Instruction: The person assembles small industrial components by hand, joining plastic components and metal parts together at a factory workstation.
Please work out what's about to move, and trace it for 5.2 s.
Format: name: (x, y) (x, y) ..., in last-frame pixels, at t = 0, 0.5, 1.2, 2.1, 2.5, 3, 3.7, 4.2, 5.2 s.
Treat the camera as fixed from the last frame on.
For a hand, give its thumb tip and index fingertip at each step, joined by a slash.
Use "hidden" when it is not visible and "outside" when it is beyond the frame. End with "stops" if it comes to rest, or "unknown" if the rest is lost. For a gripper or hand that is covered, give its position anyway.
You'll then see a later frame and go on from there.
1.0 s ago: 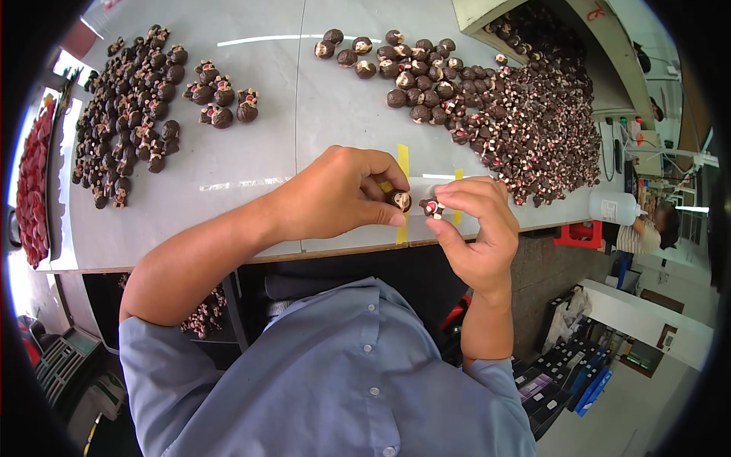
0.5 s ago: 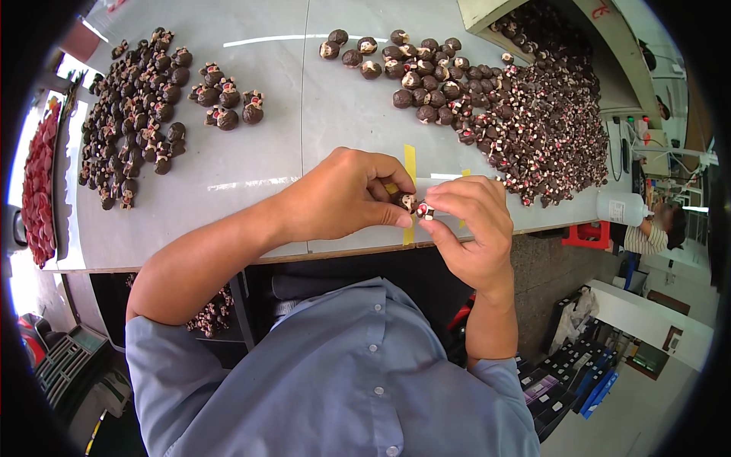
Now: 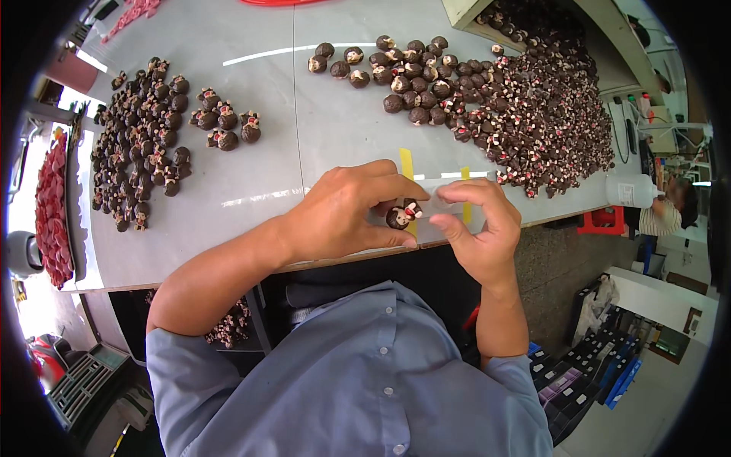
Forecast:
round brown figurine head: (397, 217) (326, 143) hidden (259, 124) stops
small brown and red figurine body: (412, 209) (325, 128) hidden (259, 110) stops
round brown figurine head: (340, 70) (340, 70) hidden (376, 178) (382, 183) (384, 191) (390, 196) (398, 201) (398, 207)
small brown and red figurine body: hidden (498, 176) (479, 185) (485, 186) (479, 191) (458, 198) (462, 197) (474, 199) (419, 216)
left hand: (410, 245)/(417, 198) (336, 149)/(314, 127) (319, 70)/(340, 54) (381, 192)/(386, 170) (387, 195)/(393, 170) (384, 205)/(394, 179) (390, 210)/(395, 187) (406, 225)/(399, 192) (408, 233)/(397, 197)
right hand: (426, 216)/(442, 193) (502, 181)/(506, 165) (480, 191)/(478, 169) (477, 194)/(481, 174) (479, 200)/(481, 180) (464, 205)/(460, 188) (469, 205)/(464, 187) (471, 209)/(477, 186) (423, 223)/(427, 205)

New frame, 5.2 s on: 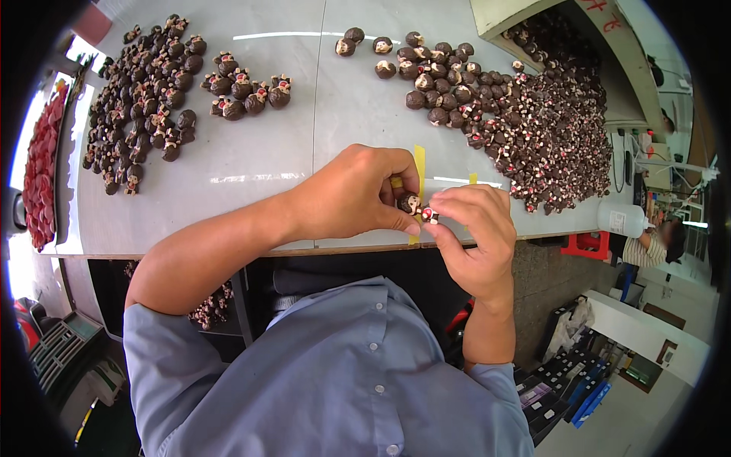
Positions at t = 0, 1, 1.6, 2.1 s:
round brown figurine head: (409, 203) (393, 181) (290, 67) (279, 98)
small brown and red figurine body: (428, 215) (395, 164) (285, 54) hidden
small brown and red figurine body: hidden hidden (467, 168) (474, 184)
left hand: (415, 230)/(408, 194) (394, 198)/(399, 156) (293, 73)/(279, 52) (335, 31)/(329, 13)
right hand: (431, 223)/(439, 205) (497, 182)/(501, 169) (472, 172)/(477, 165) (479, 184)/(482, 178)

